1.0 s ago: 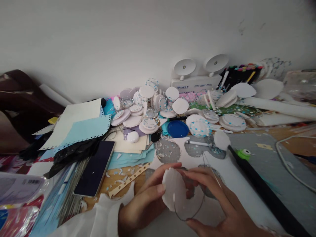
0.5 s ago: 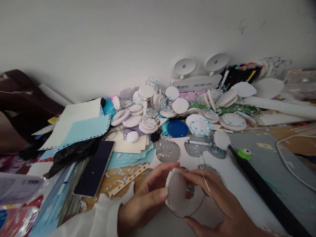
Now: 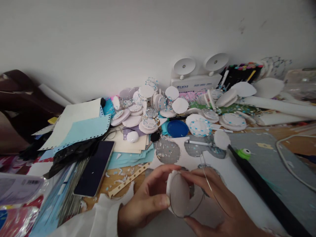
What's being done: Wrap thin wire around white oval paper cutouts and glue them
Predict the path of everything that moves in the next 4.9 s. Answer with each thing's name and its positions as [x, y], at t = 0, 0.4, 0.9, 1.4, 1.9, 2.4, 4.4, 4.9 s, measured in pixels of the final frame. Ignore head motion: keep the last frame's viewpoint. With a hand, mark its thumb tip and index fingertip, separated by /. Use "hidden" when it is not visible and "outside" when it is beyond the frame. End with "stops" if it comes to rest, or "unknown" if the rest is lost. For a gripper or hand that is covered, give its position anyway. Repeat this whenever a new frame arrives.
white oval cutout: [178, 194] [178, 195] [179, 196] [178, 195] [171, 186] [174, 198] [164, 190] [163, 191]
thin wire loop: [192, 193] [192, 193] [192, 194] [191, 193] [201, 178] [199, 157] [204, 155] [204, 155]
black utility knife: [267, 194] [267, 194] [267, 194] [267, 194] [267, 194] [267, 194] [303, 220] [202, 165]
left hand: [170, 200]/[180, 167] [172, 212]/[182, 169] [171, 201]/[185, 171] [172, 210]/[187, 172] [154, 179]/[177, 161] [174, 215]/[174, 169] [168, 184]/[170, 172] [174, 211]/[168, 176]
right hand: [190, 208]/[184, 176] [190, 208]/[185, 181] [186, 217]/[187, 186] [182, 218]/[186, 187] [220, 171]/[214, 177] [196, 176]/[183, 167] [284, 211]/[262, 184] [204, 173]/[197, 158]

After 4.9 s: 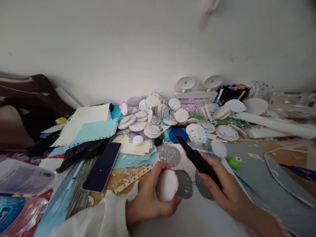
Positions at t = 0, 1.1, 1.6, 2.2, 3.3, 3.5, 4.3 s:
white oval cutout: [167, 185] [172, 193] [171, 193] [175, 197] [171, 197] [172, 196] [174, 195]
black utility knife: [200, 165] [188, 206] [189, 205] [189, 208] [195, 206] [193, 206] [194, 203]
left hand: [176, 202]/[171, 173] [178, 207]/[170, 185] [176, 205]/[172, 185] [180, 211]/[175, 191] [180, 212]/[175, 186] [178, 212]/[176, 183] [182, 219]/[185, 188]
right hand: [202, 172]/[196, 159] [187, 212]/[196, 208] [187, 211]/[195, 207] [188, 213]/[194, 207] [197, 214]/[198, 201] [196, 214]/[198, 203] [194, 209]/[199, 203]

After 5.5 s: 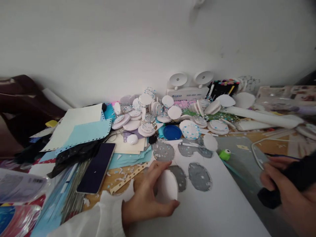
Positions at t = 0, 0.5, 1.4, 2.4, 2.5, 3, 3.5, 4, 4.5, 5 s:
white oval cutout: [167, 186] [168, 185] [159, 181] [172, 193] [173, 193] [172, 193] [162, 175] [169, 186] [171, 185] [171, 183]
thin wire loop: [194, 151] [194, 151] [194, 151] [193, 199] [192, 199] [190, 201] [179, 178] [184, 192] [182, 192] [181, 191]
black utility knife: [291, 179] [288, 185] [242, 171] stops
left hand: [175, 206]/[171, 165] [174, 201]/[173, 167] [152, 177]/[162, 166] [166, 220]/[182, 172] [167, 220]/[182, 171] [168, 220]/[183, 174] [170, 201]/[162, 159] [176, 216]/[169, 168] [182, 227]/[170, 162] [180, 223]/[170, 162]
right hand: [262, 162]/[269, 162] [255, 171]/[259, 175] [211, 159]/[210, 153] [205, 170]/[196, 167] [203, 171]/[194, 169] [196, 170]/[190, 169] [187, 186]/[182, 165] [181, 211]/[180, 168] [179, 207]/[180, 174] [179, 203]/[180, 174]

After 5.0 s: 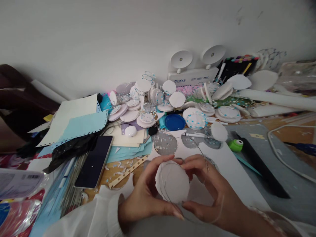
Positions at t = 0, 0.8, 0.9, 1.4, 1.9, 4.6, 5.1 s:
white oval cutout: [172, 182] [174, 188] [173, 189] [170, 190] [173, 200] [164, 186] [167, 177]
thin wire loop: [184, 189] [181, 190] [181, 190] [179, 181] [177, 190] hidden [183, 149]
blue hot glue gun: [305, 147] [305, 147] [305, 147] [305, 147] [305, 147] hidden [234, 159]
left hand: [183, 231]/[170, 157] outside/[173, 167] [184, 234]/[173, 169] [178, 223]/[174, 171] outside/[180, 179] [168, 173]/[178, 175] [157, 166]/[175, 158]
right hand: [182, 203]/[184, 171] [185, 209]/[183, 175] [185, 210]/[183, 176] [188, 190]/[186, 177] [191, 202]/[190, 186] unknown

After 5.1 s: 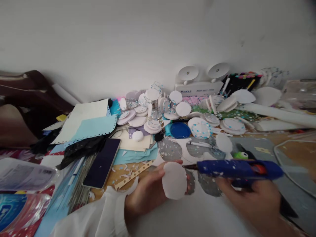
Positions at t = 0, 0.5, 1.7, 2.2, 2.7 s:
white oval cutout: [174, 180] [181, 189] [181, 195] [180, 194] [179, 192]
blue hot glue gun: [239, 170] [243, 184] hidden hidden hidden
left hand: [166, 170]/[182, 164] [175, 200]/[185, 167] [174, 211]/[183, 174] [172, 209]/[182, 173] [172, 202]/[181, 171]
right hand: [220, 170]/[226, 173] [215, 177]/[223, 180] unknown

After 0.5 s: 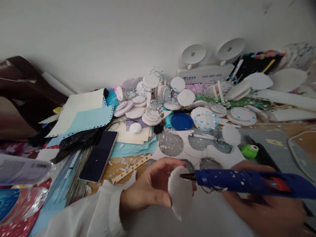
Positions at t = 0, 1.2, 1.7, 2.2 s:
left hand: [173, 207]/[186, 165] [171, 217]/[184, 171] [169, 215]/[182, 170] [169, 206]/[181, 168]

